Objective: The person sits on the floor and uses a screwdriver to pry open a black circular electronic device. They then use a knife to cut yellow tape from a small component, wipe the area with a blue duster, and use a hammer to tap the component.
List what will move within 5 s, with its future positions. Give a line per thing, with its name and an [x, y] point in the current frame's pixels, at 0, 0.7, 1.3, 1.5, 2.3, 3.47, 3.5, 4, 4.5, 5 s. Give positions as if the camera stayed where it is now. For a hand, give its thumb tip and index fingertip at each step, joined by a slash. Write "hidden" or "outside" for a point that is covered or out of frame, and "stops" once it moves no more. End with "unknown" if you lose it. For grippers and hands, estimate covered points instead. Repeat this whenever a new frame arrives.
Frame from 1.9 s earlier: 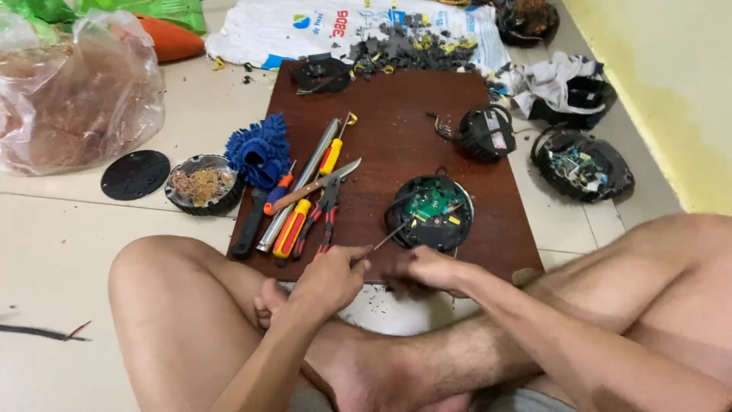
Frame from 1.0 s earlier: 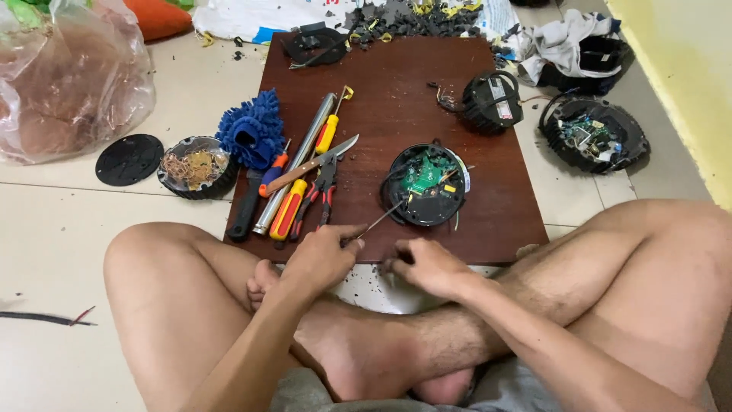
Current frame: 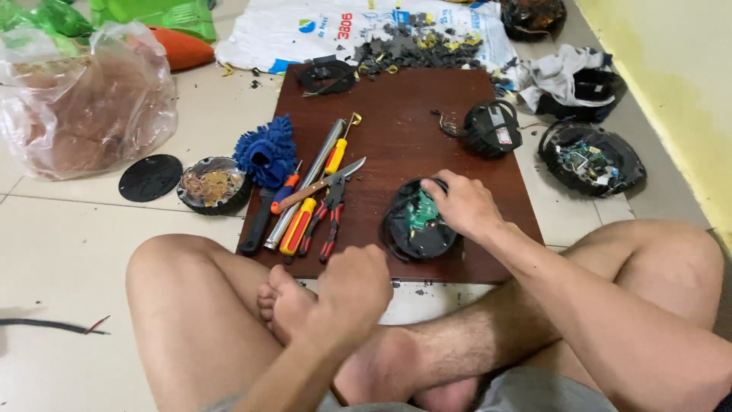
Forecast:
black round device with green circuit board: [422, 220] [428, 219] [435, 221] [439, 222] [436, 221] [440, 220] [440, 220] [441, 221] [440, 219] [464, 214]
blue-handled screwdriver: [379, 251] [383, 246] [393, 259] [388, 243] [412, 243] [414, 237] [414, 238] [411, 241] [421, 240] [422, 259]
left hand: [367, 274]/[372, 270] [368, 274]/[381, 264] [384, 289]/[388, 285] [380, 268]/[388, 258] [411, 265]/[411, 247] [415, 250]/[420, 251] [414, 249]/[420, 253] [411, 247]/[413, 243] [424, 254]/[429, 243] [409, 278]/[422, 266]
right hand: [430, 184]/[431, 183] [436, 184]/[440, 184] [437, 185]/[445, 183] [437, 185]/[444, 186] [442, 181]/[459, 178] [453, 174]/[449, 186] [453, 174]/[449, 186] [454, 175]/[446, 182] [459, 173]/[459, 176] [480, 180]/[483, 176]

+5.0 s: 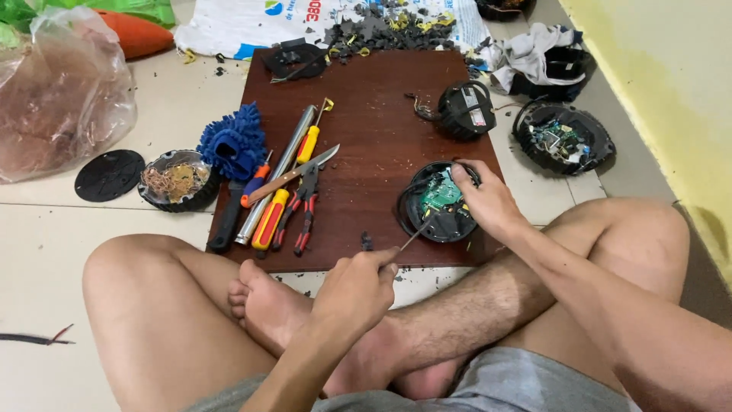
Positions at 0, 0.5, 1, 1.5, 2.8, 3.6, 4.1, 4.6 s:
black round device with green circuit board: [439, 203] [442, 208] [438, 207] [439, 209] [451, 218] [453, 216] [457, 213] [451, 210]
blue-handled screwdriver: [398, 251] [418, 249] [401, 245] [411, 246] [415, 243] [402, 247] [427, 252] [404, 229]
left hand: [385, 270]/[400, 257] [405, 275]/[409, 272] [396, 262]/[396, 251] [405, 270]/[408, 263] [405, 276]/[408, 270] [390, 262]/[397, 259] [430, 279]/[419, 266] [399, 250]/[399, 239]
right hand: [455, 168]/[458, 164] [453, 167]/[457, 171] [460, 175]/[464, 172] [444, 166]/[450, 173] [443, 174]/[446, 176] [453, 172]/[459, 174] [468, 170]/[466, 179] [464, 167]/[464, 172]

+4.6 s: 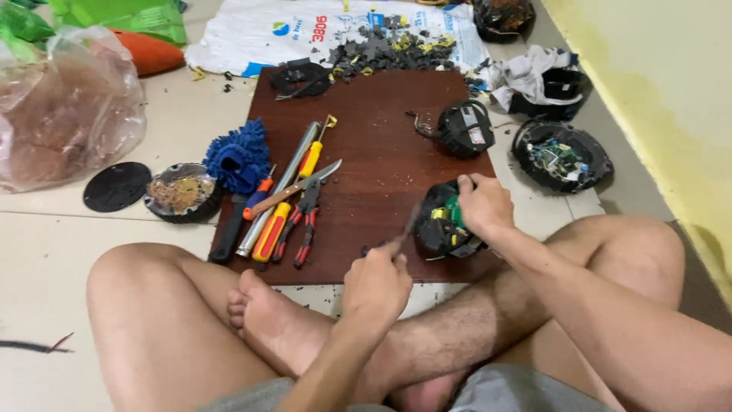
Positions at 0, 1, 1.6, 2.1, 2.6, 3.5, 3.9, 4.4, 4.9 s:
black round device with green circuit board: [450, 221] [458, 225] stops
blue-handled screwdriver: [401, 239] [422, 274] [410, 273] [434, 273] [408, 273] [426, 253] [420, 263] [436, 262] [408, 268]
left hand: [396, 259]/[397, 248] [424, 292]/[429, 280] [390, 288]/[412, 292] [439, 285]/[448, 275] [390, 289]/[408, 292] [437, 270]/[441, 259] [407, 278]/[421, 270] [431, 295]/[434, 260] [392, 289]/[406, 277]

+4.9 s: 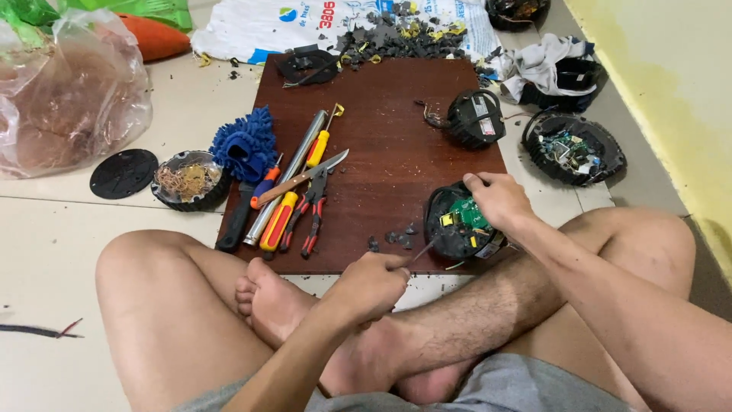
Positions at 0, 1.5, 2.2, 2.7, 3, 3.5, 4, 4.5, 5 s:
black round device with green circuit board: [464, 221] [474, 215] [469, 200] [474, 211] [471, 217] [466, 225] [467, 224] [475, 224] [469, 211]
blue-handled screwdriver: [413, 259] [441, 262] [452, 246] [415, 266] [439, 252] [437, 246] [430, 251] [461, 255] [461, 256]
left hand: [397, 279]/[411, 268] [429, 279]/[443, 274] [450, 263]/[454, 246] [406, 276]/[413, 267] [423, 266]/[444, 261] [424, 256]/[426, 264] [415, 261]/[428, 260] [453, 282]/[450, 287] [457, 272]/[460, 258]
right hand: [465, 179]/[472, 179] [482, 174]/[486, 176] [494, 167]/[497, 166] [465, 167]/[468, 170] [455, 175]/[457, 177] [453, 181]/[458, 185] [456, 180]/[457, 184] [473, 180]/[475, 182] [475, 169]/[479, 171]

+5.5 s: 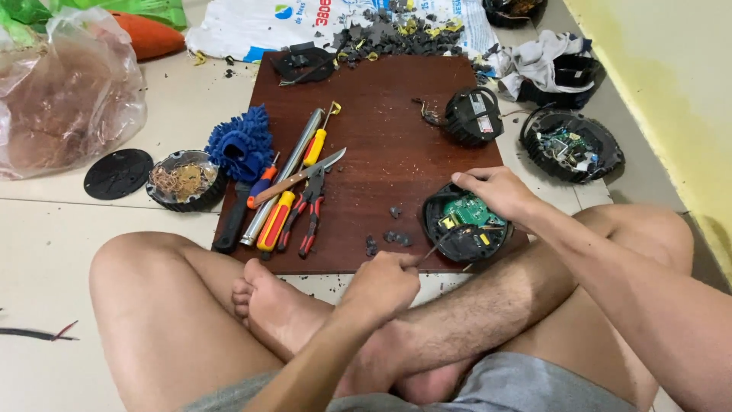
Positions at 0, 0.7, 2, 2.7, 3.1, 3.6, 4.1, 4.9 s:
black round device with green circuit board: [467, 223] [465, 225] [490, 204] [477, 209] [467, 207] [465, 230] [459, 227] [460, 224]
blue-handled screwdriver: [424, 257] [424, 246] [465, 245] [467, 239] [461, 229] [411, 226] [388, 232] [371, 206]
small yellow-taped component: [451, 221] [451, 221] [451, 221] [451, 221] [451, 221] [451, 221] [451, 221] [446, 204]
left hand: [409, 272]/[422, 265] [403, 261]/[419, 267] [463, 251]/[471, 243] [473, 262]/[489, 254] [465, 247]/[477, 235] [404, 228]/[413, 224] [381, 246]/[385, 242] [438, 216]/[427, 203]
right hand: [448, 179]/[451, 184] [444, 181]/[447, 185] [509, 160]/[512, 167] [476, 164]/[483, 169] [489, 167]/[493, 173] [443, 199]/[444, 192] [440, 190]/[445, 185] [447, 183]/[455, 183]

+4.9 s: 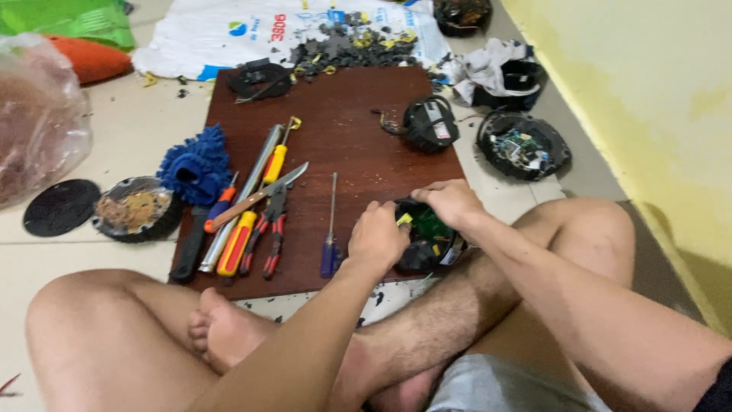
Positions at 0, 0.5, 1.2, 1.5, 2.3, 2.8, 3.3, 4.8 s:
black round device with green circuit board: [427, 235] [424, 233] [468, 170] [481, 177] stops
wooden-handled knife: [258, 197] [258, 197] [258, 197] [258, 197] [292, 203] [319, 245] [304, 245] [190, 252]
small yellow-taped component: [404, 221] [401, 224] [354, 261] [362, 262] [398, 233] [341, 267] [369, 246] hidden
left hand: [403, 229]/[393, 216] [394, 225]/[386, 228] [357, 260]/[348, 261] [365, 259]/[358, 262] [302, 216]/[292, 211] [332, 254]/[314, 253] [319, 258]/[300, 261] [184, 250]/[188, 258]
right hand: [410, 196]/[419, 195] [412, 193]/[419, 192] [367, 239]/[370, 235] [372, 258]/[371, 249] [401, 235]/[401, 228] [340, 265]/[344, 262] [372, 243]/[369, 243] [450, 226]/[467, 230]

